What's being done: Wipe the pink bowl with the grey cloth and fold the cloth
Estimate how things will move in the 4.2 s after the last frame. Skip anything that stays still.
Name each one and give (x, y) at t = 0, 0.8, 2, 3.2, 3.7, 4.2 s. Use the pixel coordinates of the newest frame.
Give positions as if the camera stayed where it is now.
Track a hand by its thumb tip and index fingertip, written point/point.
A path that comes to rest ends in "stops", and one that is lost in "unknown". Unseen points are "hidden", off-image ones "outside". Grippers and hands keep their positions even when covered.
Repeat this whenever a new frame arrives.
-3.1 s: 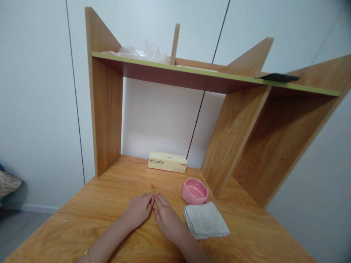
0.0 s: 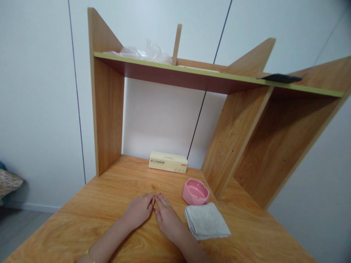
pink bowl: (196, 192) (196, 192) (196, 192) (196, 192) (197, 193) (180, 184)
left hand: (150, 203)/(153, 206) (150, 203)/(153, 206) (150, 203)/(154, 206) (154, 197)/(157, 195) (190, 189)/(186, 189) (173, 181)/(171, 185)

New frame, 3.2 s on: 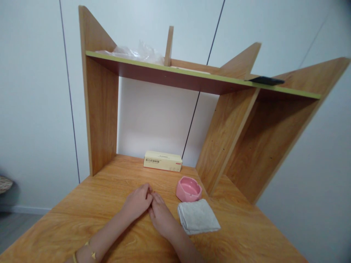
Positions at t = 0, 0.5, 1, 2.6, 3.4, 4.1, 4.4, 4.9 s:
pink bowl: (189, 190) (190, 190) (173, 182) (136, 177) (136, 177) (136, 177) (137, 177) (134, 178)
grey cloth: (199, 216) (199, 216) (199, 216) (184, 213) (128, 198) (127, 205) (124, 203) (124, 203)
left hand: (148, 195)/(151, 193) (183, 187)/(179, 186) (167, 179)/(165, 183) (170, 213)/(170, 210) (117, 197)/(120, 191) (135, 181)/(136, 185) (135, 180)/(137, 182) (165, 219)/(170, 208)
right hand: (150, 208)/(145, 193) (148, 208)/(143, 196) (149, 208)/(145, 195) (122, 249)/(111, 232) (143, 214)/(131, 210) (138, 211)/(137, 199) (154, 199)/(150, 192) (170, 195)/(167, 185)

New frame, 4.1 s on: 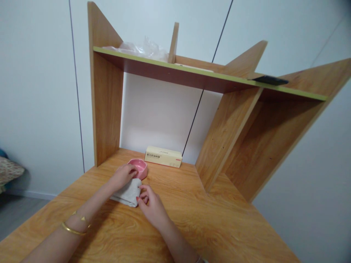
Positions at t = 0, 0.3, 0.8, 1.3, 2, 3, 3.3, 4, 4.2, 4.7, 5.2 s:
left hand: (136, 173)/(137, 177) (136, 172)/(138, 174) (162, 209)/(167, 200) (165, 216)/(164, 196) stops
right hand: (138, 200)/(137, 189) (153, 190)/(150, 184) (168, 189)/(165, 179) (166, 193)/(162, 181) stops

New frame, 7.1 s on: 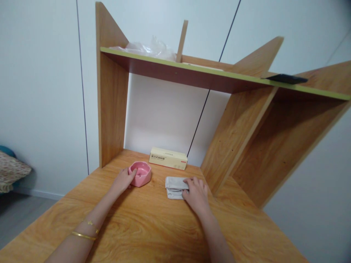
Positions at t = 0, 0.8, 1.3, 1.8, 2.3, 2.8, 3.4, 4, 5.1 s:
pink bowl: (140, 174) (162, 193) (159, 188) (163, 190) (166, 192) (165, 190) (167, 194) (170, 183) (166, 190)
grey cloth: (178, 188) (173, 177) (167, 185) (172, 185) (178, 185) (177, 183) (176, 180) (180, 189) (178, 184)
left hand: (136, 170)/(133, 173) (154, 185)/(156, 181) (156, 184)/(155, 173) (163, 193)/(164, 175) (165, 201)/(169, 178) (162, 199)/(165, 176) (163, 203)/(170, 179) (170, 200)/(158, 172) (167, 200)/(161, 179)
right hand: (187, 190)/(185, 184) (177, 184)/(174, 179) (173, 183)/(168, 189) unknown

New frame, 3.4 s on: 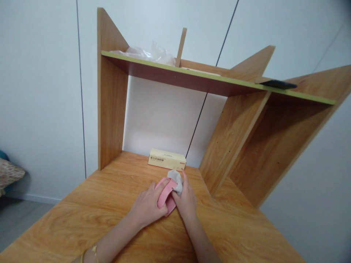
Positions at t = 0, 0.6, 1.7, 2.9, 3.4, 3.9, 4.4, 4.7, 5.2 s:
pink bowl: (166, 195) (169, 184) (165, 192) (167, 194) (170, 183) (166, 189) stops
grey cloth: (175, 181) (179, 190) (177, 185) (178, 184) (179, 192) (176, 191) (179, 187) (175, 188) (176, 188)
left hand: (163, 205)/(169, 181) (170, 202)/(158, 173) (167, 202)/(161, 180) (168, 204)/(164, 179) (169, 202)/(156, 172) (166, 202)/(161, 175) (168, 205)/(164, 179) (167, 203)/(161, 178) (168, 201)/(163, 178)
right hand: (174, 188)/(182, 171) (176, 184)/(176, 178) (174, 187)/(181, 176) (174, 189)/(181, 173) (179, 185)/(182, 176) (176, 188)/(183, 177) (174, 188)/(183, 176) (172, 189)/(179, 177) (173, 188)/(181, 178)

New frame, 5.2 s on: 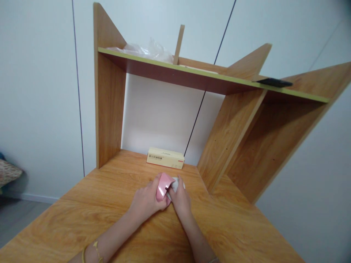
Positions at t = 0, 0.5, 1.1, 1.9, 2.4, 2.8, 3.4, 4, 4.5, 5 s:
pink bowl: (164, 188) (164, 191) (163, 192) (164, 190) (164, 189) (163, 189) (164, 178) (164, 190) (165, 182) (162, 186)
grey cloth: (174, 186) (175, 184) (175, 186) (175, 186) (181, 189) (182, 191) (176, 192) (179, 186) (176, 190) (176, 191)
left hand: (166, 198)/(161, 176) (163, 200)/(160, 177) (161, 194)/(158, 174) (167, 199)/(158, 182) (167, 199)/(159, 182) (166, 200)/(159, 180) (163, 193)/(155, 175) (162, 200)/(160, 179) (161, 189)/(151, 173) (164, 199)/(157, 177)

